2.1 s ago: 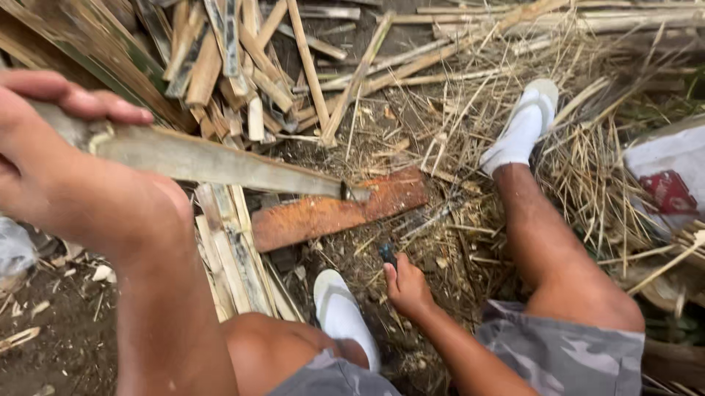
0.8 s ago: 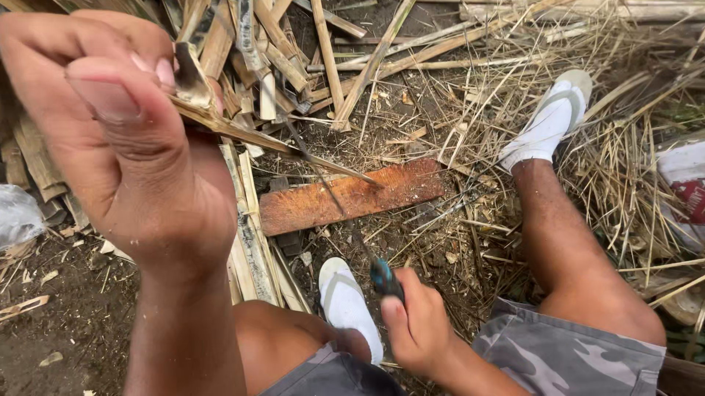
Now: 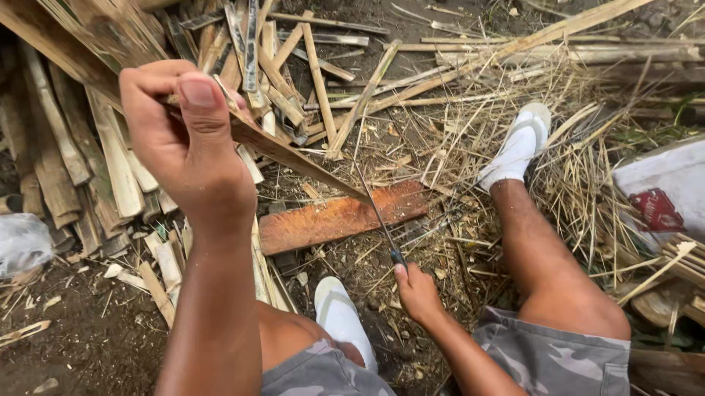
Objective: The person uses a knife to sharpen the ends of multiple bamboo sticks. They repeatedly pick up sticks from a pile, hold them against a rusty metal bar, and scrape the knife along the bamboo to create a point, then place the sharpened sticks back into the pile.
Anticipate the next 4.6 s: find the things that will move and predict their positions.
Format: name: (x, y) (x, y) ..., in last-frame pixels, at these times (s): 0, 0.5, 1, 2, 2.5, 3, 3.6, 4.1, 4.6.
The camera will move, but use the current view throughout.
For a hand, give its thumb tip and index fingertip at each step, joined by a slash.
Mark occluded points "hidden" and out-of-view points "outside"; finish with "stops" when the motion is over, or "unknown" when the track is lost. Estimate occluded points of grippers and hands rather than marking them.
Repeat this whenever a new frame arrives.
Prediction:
long knife with black and teal handle: (378, 215) (389, 229) (360, 214) (348, 231) (378, 221) (424, 196) (418, 221) (380, 224) (315, 212)
split bamboo stick: (281, 152) (278, 145) (263, 144) (242, 152) (258, 136) (250, 103) (258, 105) (283, 174) (278, 159)
left hand: (196, 79)/(207, 105) (194, 71)/(197, 99) (155, 92)/(163, 95) (144, 101)/(88, 84) (188, 87)/(88, 66) (263, 115)/(252, 124) (316, 142)/(312, 144) (136, 117)/(191, 134) (132, 129)/(189, 152)
right hand: (397, 264)/(402, 273) (400, 257)/(408, 270) (363, 248)/(371, 257) (373, 269)/(377, 272) (394, 264)/(398, 278) (437, 259)/(434, 276) (424, 261)/(428, 256) (399, 273)/(400, 271) (366, 271)/(371, 261)

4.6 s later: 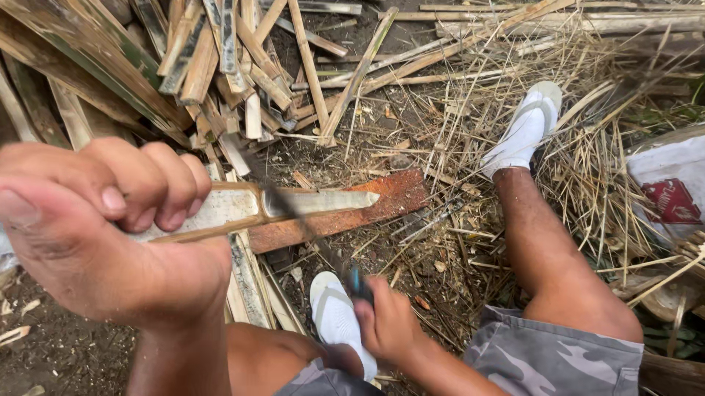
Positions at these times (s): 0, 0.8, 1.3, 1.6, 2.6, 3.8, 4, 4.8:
long knife with black and teal handle: (303, 223) (322, 223) (371, 210) (370, 210) (389, 218) (387, 222) (305, 192) (392, 211)
split bamboo stick: (248, 205) (228, 197) (239, 190) (241, 191) (223, 182) (239, 176) (239, 162) (218, 184)
left hand: (18, 201)/(122, 210) (1, 219)/(74, 218) (13, 181)/(89, 182) (19, 178)/(94, 179) outside/(74, 158) (15, 151)/(100, 153) (52, 148)/(118, 152) outside/(52, 164)
right hand: (362, 289)/(367, 275) (356, 270)/(362, 261) (377, 243)/(385, 252) (370, 240)/(379, 243) (398, 249)/(406, 261) (400, 262)/(407, 271) (374, 282)/(375, 272) (392, 241)/(399, 252)

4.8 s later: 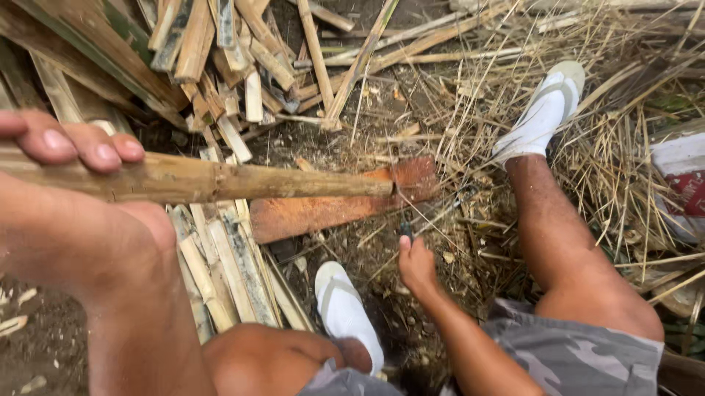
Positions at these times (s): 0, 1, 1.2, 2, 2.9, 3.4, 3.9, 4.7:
long knife with black and teal handle: (399, 204) (391, 208) (392, 199) (395, 197) (401, 190) (397, 228) (332, 231) (354, 217)
split bamboo stick: (220, 179) (219, 206) (201, 200) (326, 33) stops
split bamboo stick with a knobby end: hidden hidden hidden hidden outside (209, 238) (300, 376) (294, 262)
left hand: outside/(42, 160) outside/(40, 197) outside (245, 330)/(228, 340) outside (207, 204)/(194, 185) outside/(212, 344) (56, 230)/(174, 236)
right hand: (399, 235)/(405, 246) (389, 256)/(394, 261) (398, 251)/(400, 259) (405, 245)/(409, 255) (416, 242)/(418, 254) (408, 282)/(414, 260) (400, 345)/(405, 314) (392, 299)/(405, 290)

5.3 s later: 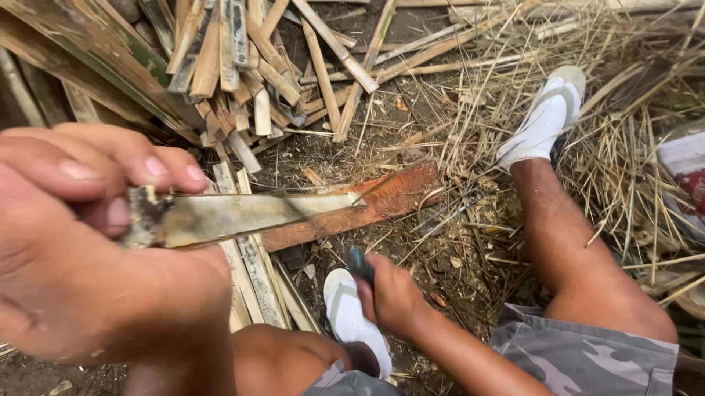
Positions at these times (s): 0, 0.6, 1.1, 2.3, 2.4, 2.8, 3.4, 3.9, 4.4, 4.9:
long knife with black and teal handle: (314, 225) (363, 214) (354, 220) (326, 208) (286, 212) (352, 214) (346, 204) (373, 223) (347, 224) (369, 223)
split bamboo stick with a knobby end: (242, 213) (201, 221) (187, 216) (173, 227) (184, 217) (160, 217) (170, 220) (165, 214) (168, 220) (152, 221)
left hand: (3, 193)/(101, 196) outside/(55, 202) outside/(24, 189) outside/(51, 212) outside/(52, 212) outside/(36, 192) (6, 221)/(27, 200) outside/(1, 188) outside/(49, 224) outside/(8, 200)
right hand: (363, 271)/(373, 256) (384, 255)/(393, 245) (379, 258)/(388, 251) (385, 307)/(393, 288) (375, 315)/(383, 289) (387, 282)/(397, 276) (384, 287)/(392, 277) (394, 272)/(406, 265) (365, 272)/(379, 269) (383, 271)/(395, 271)

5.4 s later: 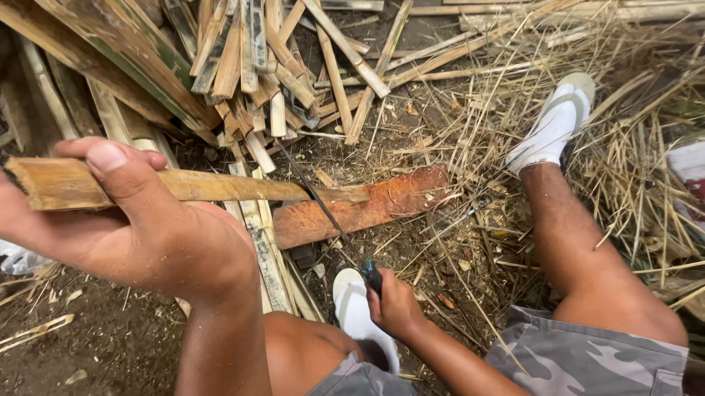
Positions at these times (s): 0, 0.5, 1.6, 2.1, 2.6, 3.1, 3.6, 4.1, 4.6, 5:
long knife with black and teal handle: (327, 215) (481, 197) (399, 222) (350, 214) (284, 210) (388, 208) (384, 206) (382, 216) (404, 219) (345, 207)
split bamboo stick with a knobby end: (209, 186) (238, 95) (275, 203) (279, 186) (276, 192) (268, 192) (270, 194) (262, 185) (259, 180) (262, 177)
left hand: (106, 160)/(4, 172) (314, 148)/(314, 135) (86, 168)/(162, 171) (102, 178)/(176, 199) (110, 177)/(164, 200) (100, 197)/(155, 198) (99, 202)/(151, 188) (74, 187)/(145, 157) (83, 158)/(159, 152) (85, 162)/(187, 185)
right hand: (373, 290)/(380, 277) (456, 249)/(461, 260) (420, 276)/(425, 281) (386, 277)/(389, 274) (380, 300)/(382, 285) (392, 237)/(400, 249) (388, 233)/(394, 242) (396, 253)/(404, 261) (415, 253)/(421, 264) (402, 280)/(406, 279)

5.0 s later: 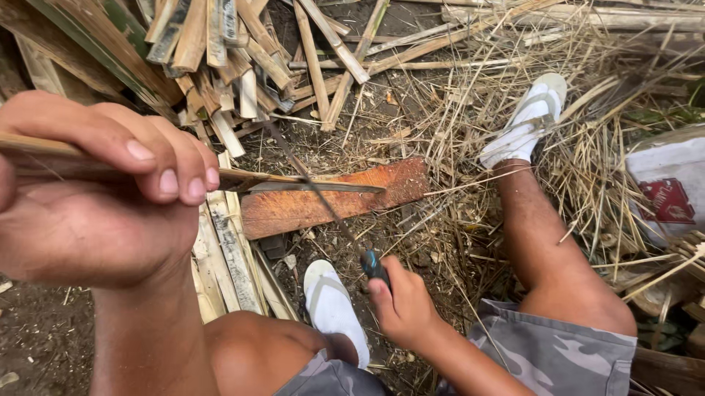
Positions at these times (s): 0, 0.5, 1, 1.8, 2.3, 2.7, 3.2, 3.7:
long knife with black and teal handle: (325, 204) (335, 204) (328, 211) (378, 211) (349, 203) (355, 209) (355, 205) (383, 194)
split bamboo stick with a knobby end: (231, 179) (224, 178) (246, 153) (200, 183) (186, 180) (193, 189) (198, 199) outside
left hand: outside/(133, 187) (79, 229)/(184, 176) (45, 171)/(132, 161) outside/(39, 140) outside/(14, 173) outside/(20, 169) outside/(59, 195) (156, 50)/outside
right hand: (383, 284)/(386, 281) (396, 310)/(393, 299) (382, 286)/(380, 280) (380, 236)/(385, 253) (366, 243)/(370, 245) (367, 245)/(372, 249) (367, 246)/(371, 249) (394, 239)/(396, 250)

